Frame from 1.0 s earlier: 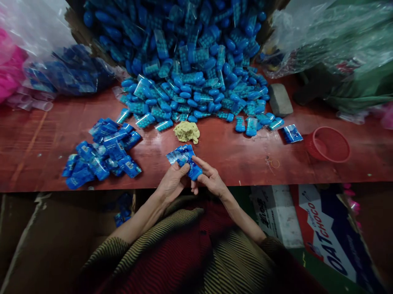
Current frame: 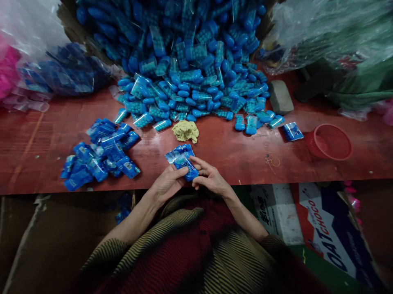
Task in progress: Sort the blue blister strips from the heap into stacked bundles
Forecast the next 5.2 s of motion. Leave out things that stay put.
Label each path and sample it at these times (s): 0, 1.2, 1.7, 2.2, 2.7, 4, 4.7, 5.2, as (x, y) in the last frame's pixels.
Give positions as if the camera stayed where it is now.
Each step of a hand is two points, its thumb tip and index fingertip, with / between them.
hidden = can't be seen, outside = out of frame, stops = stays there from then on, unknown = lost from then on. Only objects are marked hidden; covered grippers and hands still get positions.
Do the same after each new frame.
stack of flat blue label sleeves: (181, 151) (181, 151) (181, 151) (172, 156) (180, 157) stops
labelled blue candy container: (187, 169) (137, 147) (138, 147) hidden hidden hidden hidden hidden
pile of labelled blue containers: (100, 154) (100, 154) (100, 154) (90, 156) (97, 156) (126, 213) stops
left hand: (192, 169)/(194, 165) (155, 143)/(155, 142) (161, 155)/(158, 142) (137, 154)/(139, 145) (89, 125)/(88, 117) (44, 196)/(49, 190) (144, 198)/(145, 195) (50, 202)/(35, 195)
right hand: (192, 181)/(186, 157) (162, 130)/(159, 129) (171, 122)/(171, 124) (185, 157)/(180, 153) (127, 170)/(119, 149) (112, 202)/(109, 198) (145, 198)/(138, 192) (100, 225)/(91, 218)

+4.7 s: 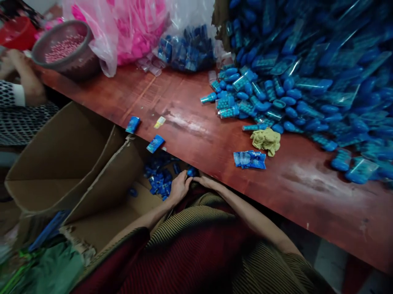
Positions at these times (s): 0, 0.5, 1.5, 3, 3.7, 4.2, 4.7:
stack of flat blue label sleeves: (250, 160) (250, 160) (250, 160) (250, 160) (256, 160) (261, 161) (272, 158)
left hand: (191, 176)/(191, 173) (143, 142)/(136, 132) (185, 194)/(189, 189) (245, 137)/(250, 125) (258, 167)/(247, 157) (267, 159)/(258, 159) (274, 153)/(262, 155)
right hand: (193, 177)/(189, 168) (163, 178)/(158, 168) (188, 183)/(191, 189) (262, 145)/(266, 132) (267, 168)/(258, 162) (266, 161)/(260, 166) (281, 155)/(270, 164)

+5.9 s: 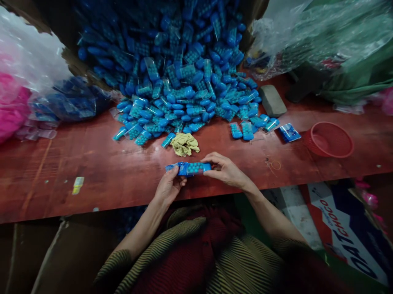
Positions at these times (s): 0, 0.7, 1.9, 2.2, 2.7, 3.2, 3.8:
blue-capped candy container: (198, 167) (196, 174) (187, 176) (189, 178) (191, 177) (191, 178) (188, 178)
blue label sleeve: (178, 168) (183, 173) (183, 173) (186, 175) (187, 175) (188, 175) (184, 174)
left hand: (181, 165)/(179, 169) (179, 165)/(178, 168) (187, 174)/(190, 168) (189, 174)/(192, 172) (191, 173)/(193, 171) (193, 177)/(195, 175) (190, 176)/(193, 174)
right hand: (203, 173)/(199, 165) (200, 182)/(199, 170) (191, 194)/(184, 157) (194, 194)/(184, 158) (197, 189)/(186, 156) (197, 191)/(186, 158) (190, 192)/(183, 161)

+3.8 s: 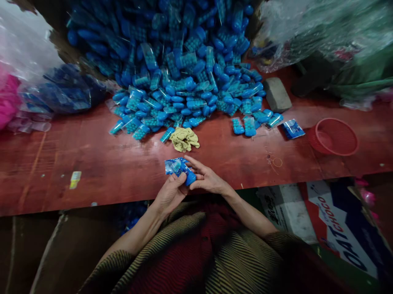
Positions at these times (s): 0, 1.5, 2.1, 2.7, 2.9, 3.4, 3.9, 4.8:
blue-capped candy container: (187, 175) (105, 159) stops
blue label sleeve: (183, 171) (103, 159) stops
blue-capped candy container: (167, 135) (167, 135) (167, 135) (167, 135) (167, 135) (165, 138) (161, 140) (192, 157)
blue label sleeve: hidden hidden hidden hidden hidden (163, 167) (164, 167) (171, 163)
left hand: (189, 173)/(193, 171) (181, 164)/(179, 153) (177, 164)/(177, 164) (178, 165)/(177, 167) (178, 163)/(176, 168) (159, 162)/(161, 170) (158, 164)/(161, 171) (162, 164)/(168, 168)
right hand: (189, 189)/(182, 156) (185, 161)/(182, 157) (181, 164)/(179, 155) (179, 163)/(179, 164) (177, 160)/(178, 166) (168, 136)/(166, 138) (162, 140)/(163, 141) (191, 153)/(185, 148)

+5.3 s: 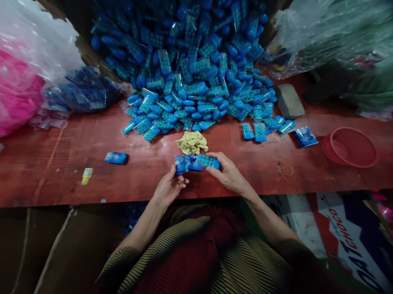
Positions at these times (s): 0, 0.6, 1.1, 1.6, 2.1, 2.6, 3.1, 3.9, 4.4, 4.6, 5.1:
blue-capped candy container: (208, 162) (199, 171) (198, 170) (192, 171) (192, 178) (195, 179) (195, 175) (195, 176) (195, 176) (194, 175) (142, 168)
blue label sleeve: (181, 165) (181, 167) (180, 170) (185, 170) (189, 174) (191, 175) (191, 172) (191, 172) (192, 173) (191, 173) (140, 166)
left hand: (174, 166)/(180, 173) (177, 164)/(180, 174) (173, 163)/(178, 173) (183, 165)/(185, 167) (188, 170)/(191, 164) (194, 172)/(194, 165) (195, 173)/(197, 167) (198, 172)/(200, 172) (198, 172)/(201, 173) (198, 173)/(201, 170) (134, 167)/(144, 162)
right hand: (207, 167)/(204, 155) (199, 179)/(192, 165) (199, 179)/(194, 163) (193, 179)/(187, 165) (195, 187)/(192, 159) (199, 192)/(192, 158) (200, 187)/(192, 155) (200, 190)/(191, 153) (200, 189)/(190, 153) (201, 186)/(191, 155) (197, 149)/(196, 137)

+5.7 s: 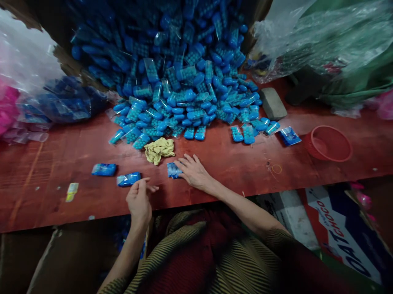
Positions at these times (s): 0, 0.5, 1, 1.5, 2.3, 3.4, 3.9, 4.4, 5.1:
stack of flat blue label sleeves: (176, 170) (192, 176) (194, 175) (187, 168) (188, 168) (191, 162) (189, 158) stops
blue-capped candy container: (200, 133) (200, 133) (210, 143) stops
blue label sleeve: hidden hidden hidden hidden hidden (184, 174) (187, 172) (191, 166) (192, 170)
left hand: (143, 180)/(148, 177) (177, 176)/(173, 165) (190, 181)/(187, 168) (184, 171)/(178, 159) (189, 170)/(187, 172) (185, 167)/(182, 171) (186, 167)/(185, 170) (190, 161)/(190, 161) (193, 165)/(191, 167)
right hand: (179, 174)/(174, 162) (193, 157)/(190, 150) (202, 160)/(199, 148) (190, 164)/(188, 163) (189, 169)/(190, 170) (200, 159)/(195, 158) (194, 163)/(196, 153) (197, 171)/(190, 159) (196, 162)/(196, 167)

